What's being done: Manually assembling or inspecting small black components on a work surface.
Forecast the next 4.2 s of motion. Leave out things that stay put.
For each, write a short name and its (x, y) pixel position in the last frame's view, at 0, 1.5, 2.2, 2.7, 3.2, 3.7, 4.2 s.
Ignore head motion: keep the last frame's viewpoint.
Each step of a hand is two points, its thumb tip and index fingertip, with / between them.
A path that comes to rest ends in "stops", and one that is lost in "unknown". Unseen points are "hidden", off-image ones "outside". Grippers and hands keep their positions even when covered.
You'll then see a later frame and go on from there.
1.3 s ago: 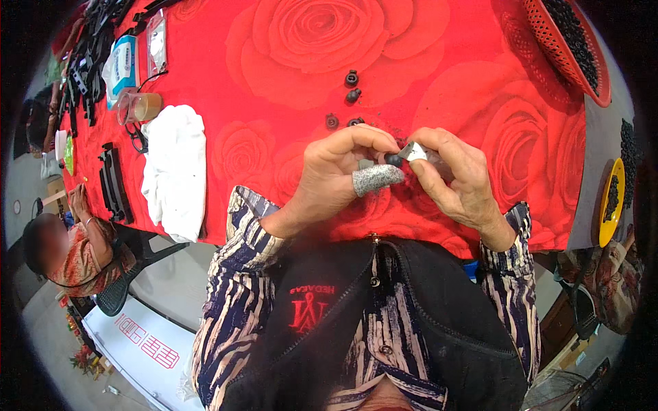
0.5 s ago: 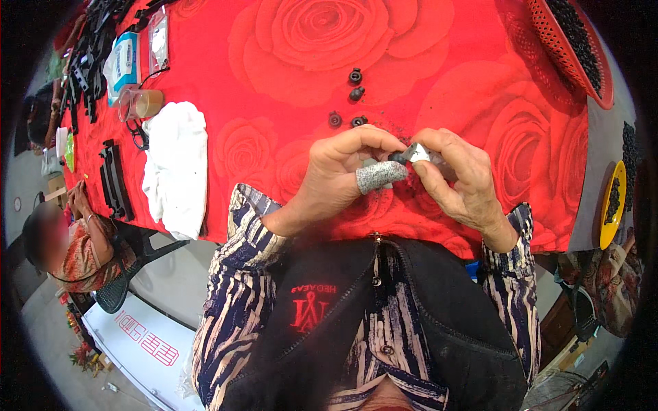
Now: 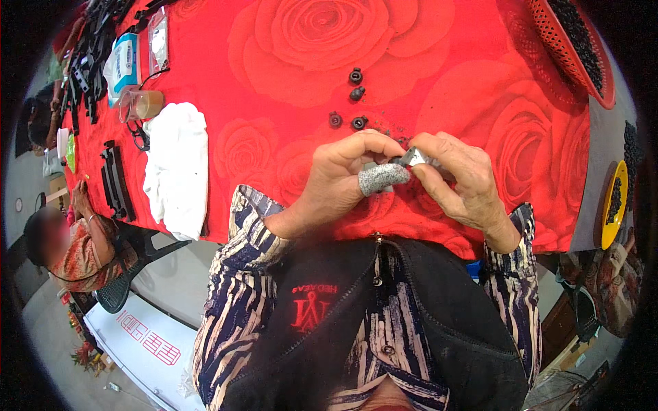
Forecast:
small metal trimming blade with taped handle: (414, 157) (409, 185) (413, 165) (419, 160) (419, 175) (413, 207) (422, 155)
small black plastic knob: (397, 161) hidden hidden hidden (298, 121) stops
small black plastic knob: (335, 120) (335, 120) (335, 120) (358, 113) (406, 162) (398, 169) (396, 167)
left hand: (400, 179)/(403, 153) (391, 158)/(399, 151) (316, 127)/(310, 112) (356, 126)/(358, 105) (391, 159)/(405, 150) (393, 184)/(400, 160) (394, 187)/(400, 158)
right hand: (421, 165)/(416, 145) (408, 175)/(412, 152) (414, 167)/(416, 144) (417, 167)/(420, 139) (420, 172)/(414, 145) (417, 192)/(415, 173) (419, 169)/(419, 134)

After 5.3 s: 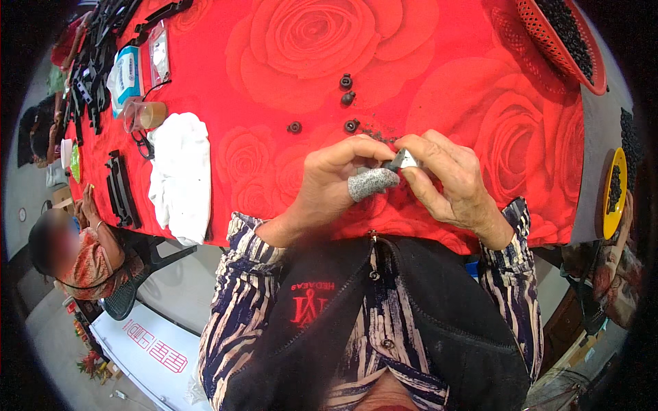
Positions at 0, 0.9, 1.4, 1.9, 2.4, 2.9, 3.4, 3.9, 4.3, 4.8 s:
small metal trimming blade with taped handle: (405, 159) (402, 158) (399, 161) (406, 183) (414, 186) (418, 159) (408, 158) (406, 163) (407, 165) (415, 154)
left hand: (388, 184)/(392, 157) (386, 175)/(391, 159) (385, 171)/(388, 153) (387, 167)/(395, 168) (387, 165)/(397, 159) (387, 181)/(392, 157) (390, 185)/(396, 158) (390, 186)/(392, 159) (392, 187)/(394, 160) (395, 189)/(392, 162)
right hand: (412, 166)/(403, 141) (405, 169)/(403, 149) (403, 170)/(401, 151) (403, 184)/(394, 156) (402, 182)/(406, 159) (417, 172)/(413, 140) (412, 171)/(409, 142) (411, 174)/(404, 149) (415, 171)/(405, 149) (416, 162)/(412, 143)

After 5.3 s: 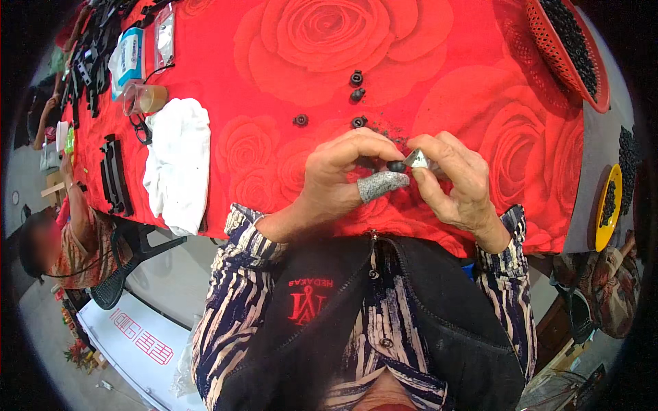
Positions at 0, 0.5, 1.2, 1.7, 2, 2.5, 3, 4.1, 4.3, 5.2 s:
small metal trimming blade with taped handle: (417, 159) (416, 160) (411, 162) (420, 188) (427, 194) (435, 175) (420, 157) (412, 160) (410, 157) (417, 145)
small black plastic knob: (396, 166) (395, 165) (394, 160) (394, 158) (394, 156) (394, 154) (399, 164) (398, 157) (392, 154) (307, 94)
left hand: (398, 184)/(397, 157) (400, 185)/(398, 157) (397, 175)/(395, 158) (395, 171)/(404, 168) (395, 163)/(404, 167) (386, 159)/(393, 146) (393, 175)/(401, 154) (394, 169)/(398, 148) (390, 167)/(390, 148) (362, 131)/(361, 116)
right hand: (421, 166)/(415, 143) (420, 167)/(414, 145) (415, 172)/(411, 152) (411, 190)/(406, 160) (403, 180)/(415, 168) (413, 184)/(423, 159) (421, 165)/(419, 138) (411, 168)/(411, 146) (410, 169)/(407, 151) (417, 156)/(418, 137)

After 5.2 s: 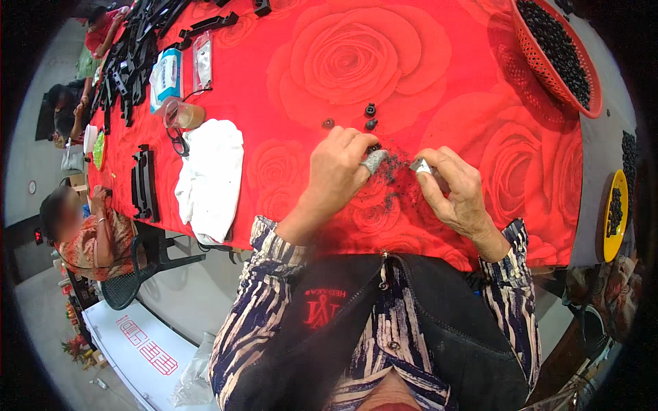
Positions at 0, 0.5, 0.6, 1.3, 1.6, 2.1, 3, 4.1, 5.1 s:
small metal trimming blade with taped handle: (421, 166) (415, 187) (416, 187) (420, 202) (420, 210) (426, 210) (423, 176) (420, 176) (417, 180)
small black plastic knob: (373, 148) (405, 175) (407, 178) (406, 182) stops
left hand: (375, 157)/(374, 144) (394, 170)/(404, 163) (397, 168)/(408, 162) (404, 199)/(411, 201) (403, 196)/(411, 196) (400, 197)/(408, 181) (403, 199)/(407, 174) (403, 200)/(408, 176) (403, 194)/(408, 179)
right hand: (421, 176)/(421, 159) (410, 191)/(414, 167) (413, 191)/(417, 164) (417, 206)/(408, 189) (417, 205)/(409, 188) (417, 208)/(416, 193) (424, 185)/(424, 164) (421, 186)/(421, 167) (421, 188)/(417, 169)

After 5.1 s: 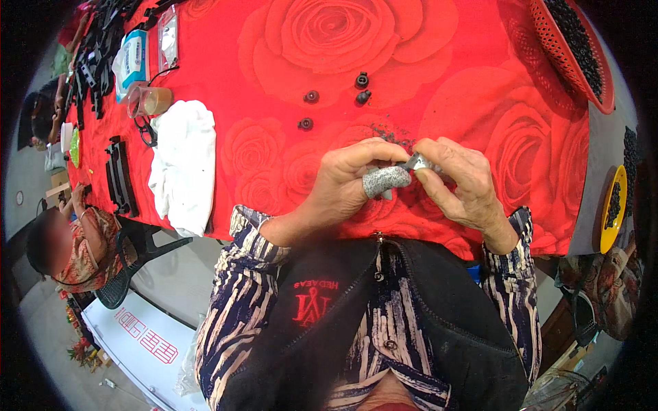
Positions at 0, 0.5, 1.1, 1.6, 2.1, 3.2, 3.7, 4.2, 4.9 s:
small metal trimming blade with taped handle: (417, 162) (422, 184) (422, 193) (432, 178) (424, 194) (428, 152) (428, 138) (435, 170) (431, 176)
small black plastic knob: (401, 165) hidden hidden (374, 133) (398, 153) (355, 119) (350, 109) (344, 99) (344, 99)
left hand: (401, 178)/(407, 161) (402, 172)/(407, 168) (400, 165)/(407, 168) (360, 131)/(373, 124) (391, 163)/(392, 142) (356, 122)/(348, 109) (362, 104)/(357, 91) (403, 148)/(412, 137) (398, 151)/(405, 147)
right hand: (422, 172)/(419, 150) (418, 186)/(415, 159) (409, 184)/(416, 163) (415, 169)/(421, 160) (412, 187)/(412, 150) (421, 158)/(426, 117) (427, 141)/(430, 115) (427, 166)/(430, 133) (409, 173)/(417, 145)

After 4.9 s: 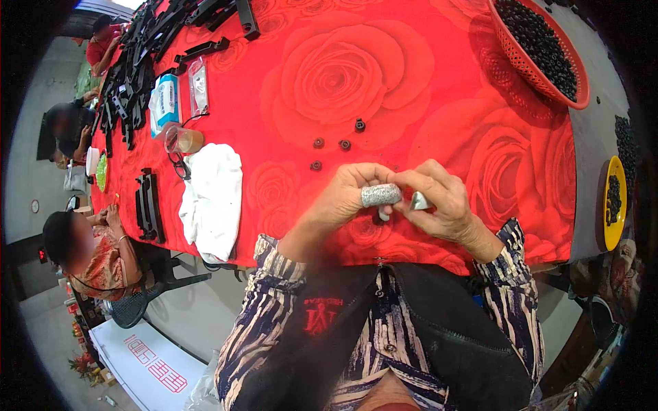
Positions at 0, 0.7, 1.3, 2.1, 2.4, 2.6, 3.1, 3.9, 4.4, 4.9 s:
small metal trimming blade with taped handle: (418, 201) (418, 221) (430, 196) (412, 187) (411, 186) (409, 185) (408, 188) (414, 181) stops
left hand: (391, 185)/(397, 182) (391, 201)/(400, 193) (390, 202)/(393, 185) (393, 207)/(395, 186) (392, 204)/(397, 181) (392, 203)/(397, 181) (393, 198)/(399, 181) stops
right hand: (401, 202)/(403, 177) (402, 213)/(399, 185) (416, 206)/(416, 177) (415, 195)/(409, 172) (414, 196)/(410, 173) (414, 194)/(409, 172) (412, 196)/(408, 176) (415, 188)/(411, 173) stops

